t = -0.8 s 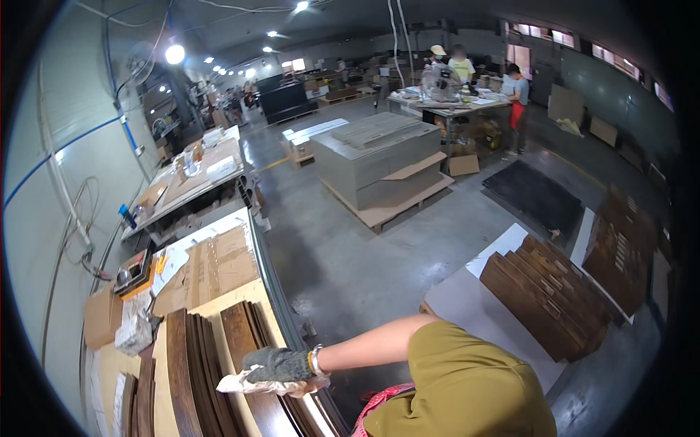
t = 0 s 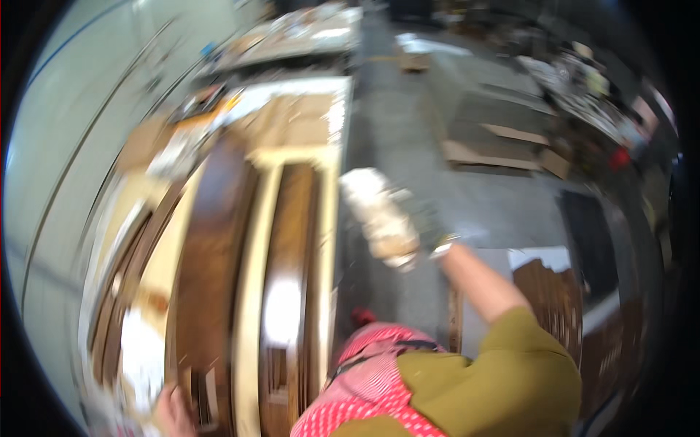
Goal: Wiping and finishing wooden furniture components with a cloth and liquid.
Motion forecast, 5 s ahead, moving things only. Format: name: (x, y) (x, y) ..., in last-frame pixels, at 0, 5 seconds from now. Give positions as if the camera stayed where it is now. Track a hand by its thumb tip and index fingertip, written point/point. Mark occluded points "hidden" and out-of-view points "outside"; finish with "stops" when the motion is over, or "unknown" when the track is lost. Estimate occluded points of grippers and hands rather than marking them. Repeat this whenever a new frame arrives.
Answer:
stained white wiping cloth: (378, 216) (250, 316)
curved dark wooden plank with cutout: (203, 300) (286, 275)
right hand: (389, 210)/(372, 212) (249, 327)/(252, 316)

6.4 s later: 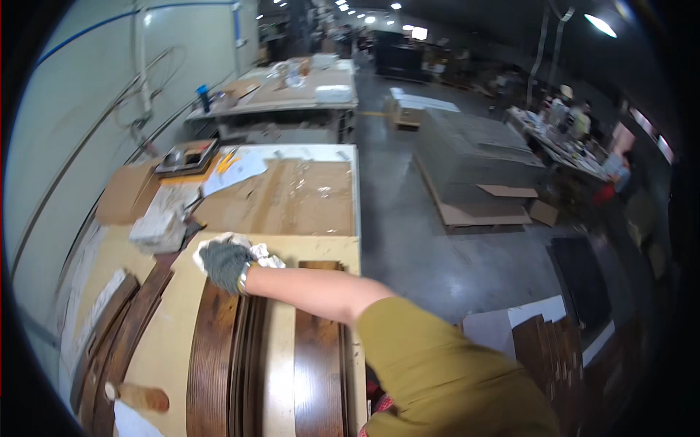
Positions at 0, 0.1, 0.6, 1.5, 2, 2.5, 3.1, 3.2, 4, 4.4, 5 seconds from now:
stained white wiping cloth: (232, 249) (216, 316) (211, 401) (204, 434) hidden hidden (223, 357) (273, 342) (361, 286) (345, 304) (309, 263)
curved dark wooden plank with cutout: (212, 355) (212, 355) (212, 355) (212, 355) (212, 355) (212, 355) (216, 386) (209, 393) outside (304, 427) (311, 419)
left hand: outside outside outside outside outside outside/(198, 431) outside outside outside outside outside
right hand: (214, 261)/(216, 260) (201, 320)/(198, 317) (207, 411)/(200, 406) outside/(207, 436) unknown

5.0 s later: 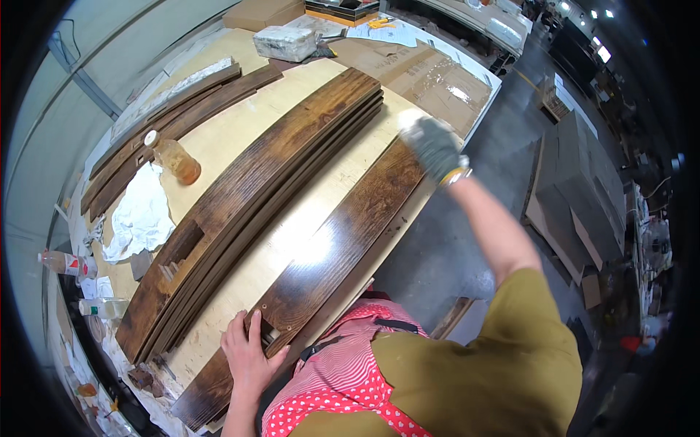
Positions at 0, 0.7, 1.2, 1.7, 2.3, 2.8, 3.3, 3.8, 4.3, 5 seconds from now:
stained white wiping cloth: (413, 123) (380, 162) (417, 128) (406, 145) (223, 307) (169, 378) (466, 142) (415, 129) (308, 230) (287, 213)
curved dark wooden plank with cutout: (312, 257) (309, 261) (313, 260) (308, 278) (312, 275) (276, 306) (307, 281) (310, 277) (354, 203) (354, 203)
left hand: (286, 350)/(256, 312) (285, 350)/(254, 312) (287, 342)/(258, 307) (297, 338)/(266, 302) (314, 322)/(269, 290) (276, 348)/(259, 331) (169, 400)/(171, 391) (178, 392)/(167, 384) (164, 346)/(162, 341) (479, 240)/(478, 234)
right hand: (414, 150)/(412, 145) (388, 160)/(394, 155) (405, 149)/(409, 143) (398, 156)/(398, 146) (229, 347)/(217, 348) (159, 402)/(152, 396) (449, 112)/(451, 106) (407, 132)/(414, 119) (318, 264)/(309, 232) (511, 243)/(512, 227)

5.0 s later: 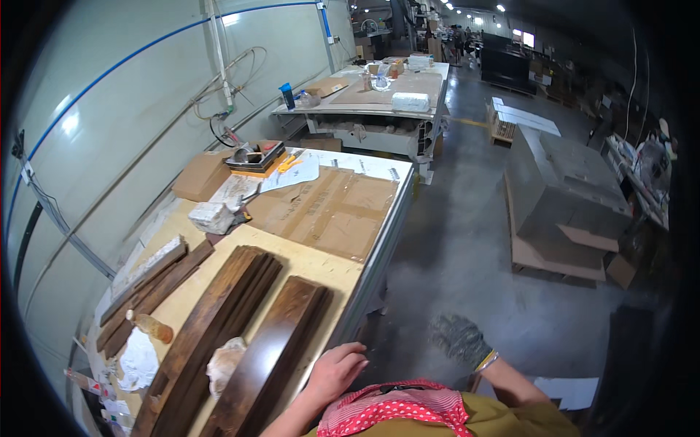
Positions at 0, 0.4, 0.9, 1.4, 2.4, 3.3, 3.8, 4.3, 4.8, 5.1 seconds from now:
blue flip-top shaker bottle: (288, 96) (288, 96) (288, 96) (288, 96) (288, 96) (286, 98) (284, 99) (289, 91) (329, 85) (333, 79)
left hand: (364, 364)/(361, 359) (431, 282)/(434, 276) (427, 173)/(427, 169) (382, 152)/(380, 152) (312, 88)/(311, 90) (278, 87)/(275, 89) (291, 97)/(277, 99) (296, 90)/(283, 89) (323, 77)/(318, 75) (326, 72)/(322, 68)
right hand: (433, 342)/(431, 326) (479, 318)/(481, 314) (528, 291)/(530, 297) (493, 172)/(494, 174) (394, 92)/(391, 89) (370, 111)/(370, 108) (371, 111)/(371, 108) (369, 109)/(370, 107) stops

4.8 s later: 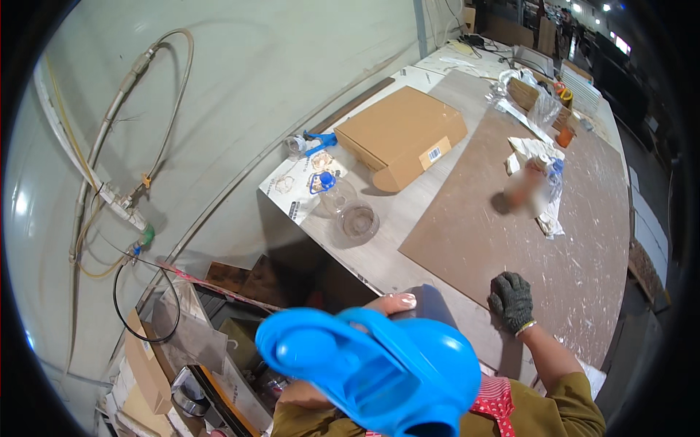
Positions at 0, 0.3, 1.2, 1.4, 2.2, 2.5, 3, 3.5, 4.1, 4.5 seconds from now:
blue flip-top shaker bottle: (394, 366) (421, 368) hidden hidden (431, 333) (430, 335) (429, 337) (422, 339) (421, 333) (418, 333)
left hand: (377, 337)/(357, 292) (387, 381)/(376, 349) unknown

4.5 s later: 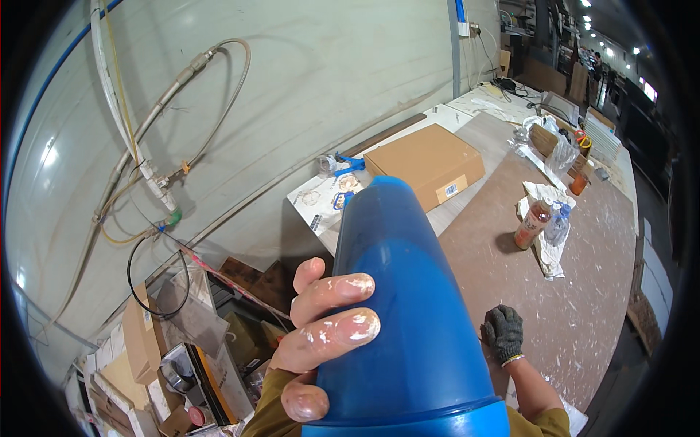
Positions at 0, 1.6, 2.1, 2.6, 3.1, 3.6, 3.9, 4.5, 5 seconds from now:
blue flip-top shaker bottle: (401, 317) hidden (371, 308) (359, 317) (335, 324) (297, 326) (301, 329) (283, 249) (303, 185)

